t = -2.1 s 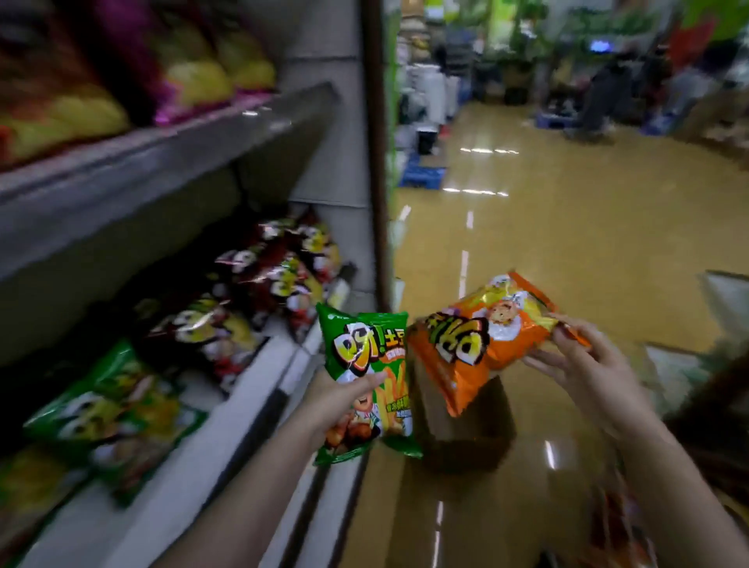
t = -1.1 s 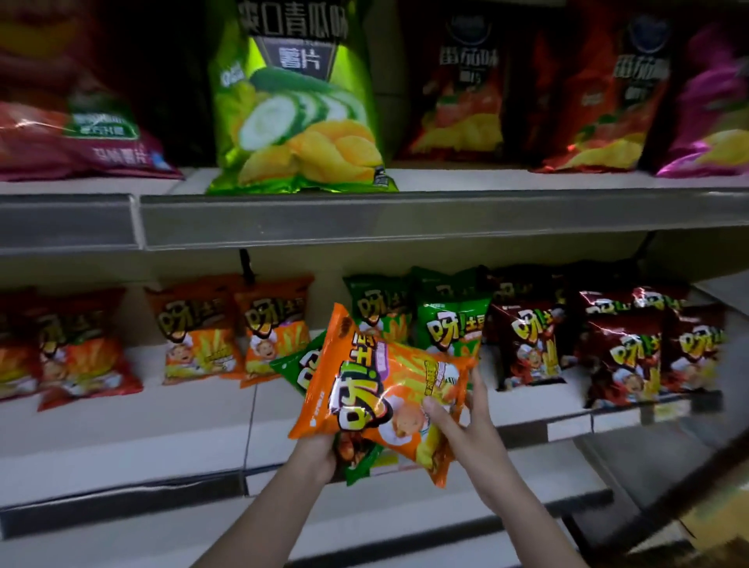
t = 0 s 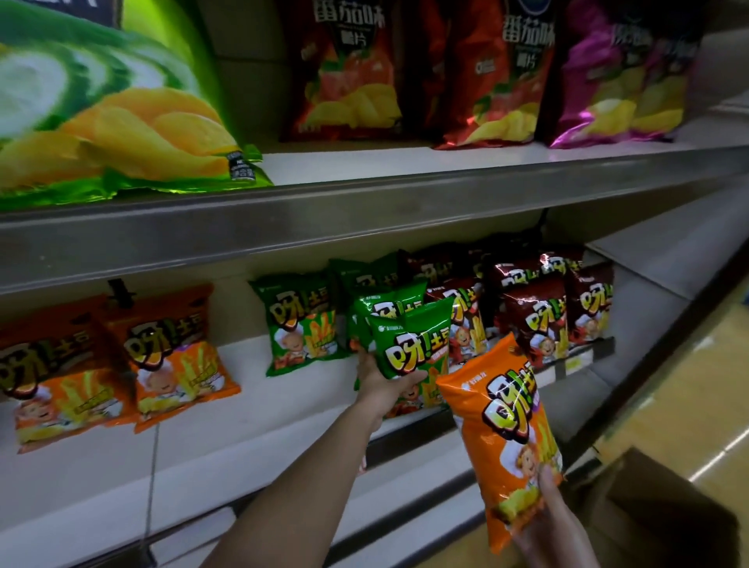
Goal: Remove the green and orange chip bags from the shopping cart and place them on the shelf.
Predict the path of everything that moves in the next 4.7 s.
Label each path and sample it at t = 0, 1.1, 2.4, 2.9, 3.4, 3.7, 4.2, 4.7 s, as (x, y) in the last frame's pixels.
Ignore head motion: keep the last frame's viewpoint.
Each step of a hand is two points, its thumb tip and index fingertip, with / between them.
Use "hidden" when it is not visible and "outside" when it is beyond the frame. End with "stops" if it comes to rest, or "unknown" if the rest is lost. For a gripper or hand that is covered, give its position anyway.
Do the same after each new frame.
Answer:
green chip bag: (412, 351) (402, 364) stops
orange chip bag: (509, 436) (161, 422) hidden hidden hidden hidden hidden hidden
left hand: (432, 372)/(378, 339) (91, 406)/(96, 399) outside outside outside outside unknown
right hand: (534, 465)/(505, 455) (166, 439)/(184, 407) outside outside unknown

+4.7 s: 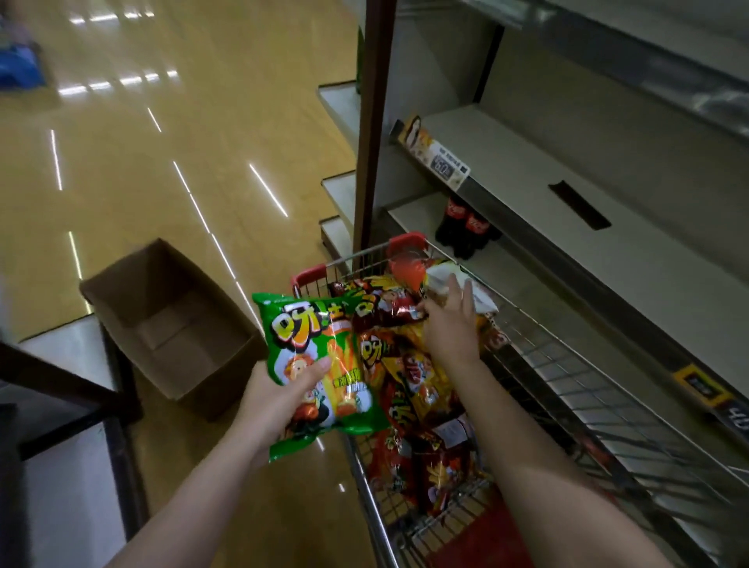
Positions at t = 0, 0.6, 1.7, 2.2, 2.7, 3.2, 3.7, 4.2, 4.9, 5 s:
green chip bag: (318, 369) (248, 366) hidden hidden hidden hidden hidden hidden hidden hidden
orange and white chip bag: (442, 282) (399, 268) hidden hidden hidden hidden hidden hidden hidden hidden
left hand: (332, 363)/(311, 359) (259, 363)/(227, 359) unknown
right hand: (431, 321)/(421, 308) (428, 257)/(413, 265) unknown

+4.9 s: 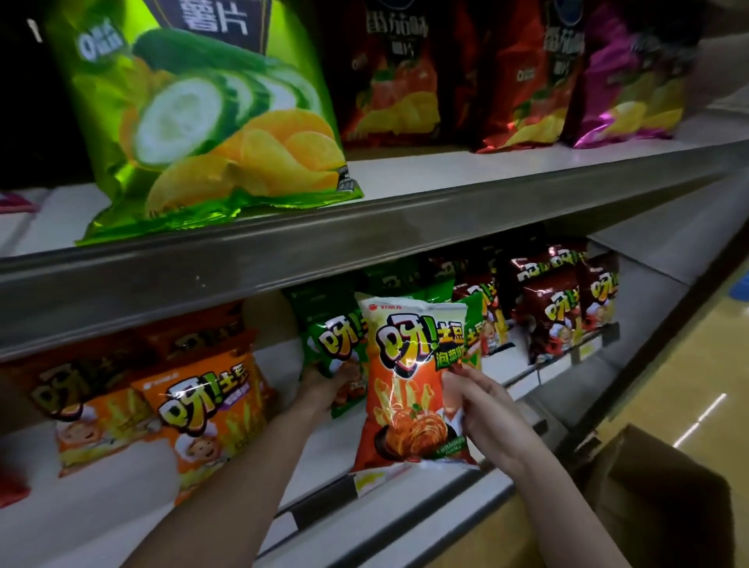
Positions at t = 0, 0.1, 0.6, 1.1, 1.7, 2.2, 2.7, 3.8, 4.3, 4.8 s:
green chip bag: (337, 349) (335, 354) (355, 357) stops
orange and white chip bag: (413, 383) (401, 377) (129, 449) hidden hidden hidden hidden hidden hidden hidden
left hand: (360, 369)/(349, 361) (355, 374)/(352, 371) (127, 422)/(137, 401) unknown
right hand: (445, 378)/(437, 368) (431, 373)/(423, 364) (201, 415)/(197, 395) outside unknown

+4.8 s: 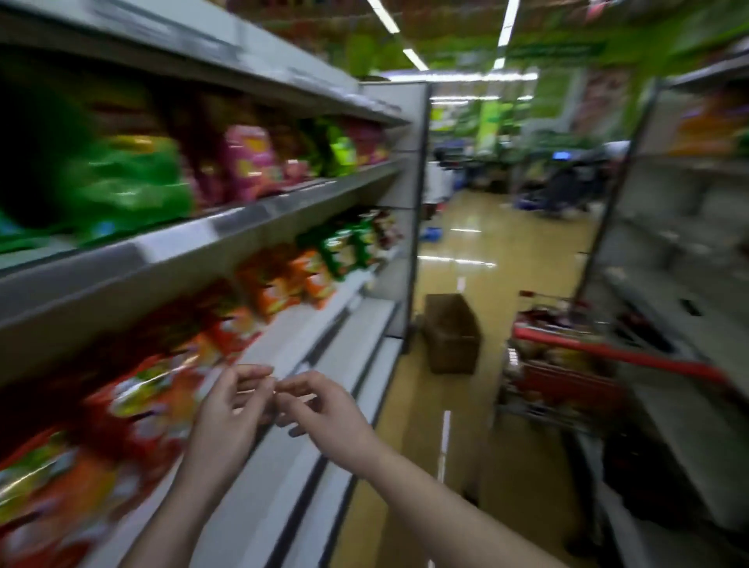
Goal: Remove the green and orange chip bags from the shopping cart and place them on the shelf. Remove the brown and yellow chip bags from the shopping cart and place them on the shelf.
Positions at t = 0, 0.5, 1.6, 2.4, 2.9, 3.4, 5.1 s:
metal shopping cart with red handle: (568, 363) (568, 363) (566, 343) (520, 338) (500, 336) (491, 337) (444, 287)
left hand: (268, 383)/(273, 378) (455, 302)/(461, 303) (581, 324)/(577, 333) (497, 315)/(492, 327) (463, 309)/(462, 313) (449, 316)/(452, 321) (439, 348)/(441, 349)
right hand: (277, 396)/(275, 393) (476, 320)/(470, 319) (591, 326)/(594, 343) (513, 314)/(509, 325) (482, 328)/(479, 336) (511, 315)/(510, 324) (417, 328)/(411, 330)

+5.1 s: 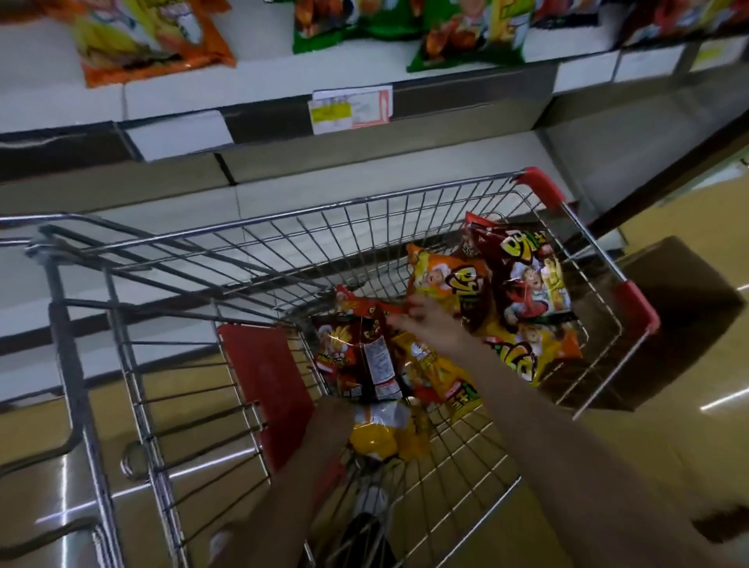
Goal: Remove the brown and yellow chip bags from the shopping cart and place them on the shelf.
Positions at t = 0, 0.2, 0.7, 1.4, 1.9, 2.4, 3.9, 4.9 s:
brown chip bag: (357, 356) (352, 359) (325, 355) (259, 341) (108, 387) hidden hidden hidden
yellow chip bag: (433, 369) (433, 369) (433, 369) (433, 305) (491, 396) hidden hidden hidden
left hand: (362, 400)/(352, 410) (347, 388)/(345, 398) (351, 380)/(295, 355) (269, 339)/(261, 341) (95, 353)/(189, 342) unknown
right hand: (389, 319)/(407, 301) (341, 360)/(376, 320) (350, 341)/(362, 339) (418, 280)/(481, 267) (426, 124)/(470, 118) unknown

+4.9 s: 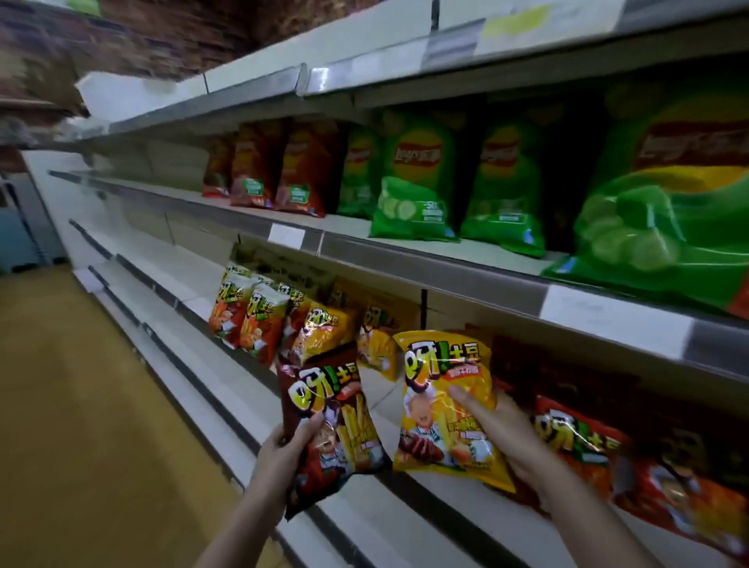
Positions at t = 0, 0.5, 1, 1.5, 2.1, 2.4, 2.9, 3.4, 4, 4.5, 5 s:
brown chip bag: (328, 427) (266, 370) (289, 349) (420, 437) hidden hidden hidden hidden hidden hidden hidden
yellow chip bag: (449, 404) (358, 350) (342, 349) (315, 340) hidden hidden hidden hidden hidden hidden hidden
left hand: (328, 420)/(319, 426) (261, 363)/(260, 375) (281, 344)/(285, 348) (405, 419)/(422, 421) unknown
right hand: (447, 387)/(446, 382) (360, 346)/(379, 349) (356, 348)/(387, 369) (415, 418)/(458, 427) unknown

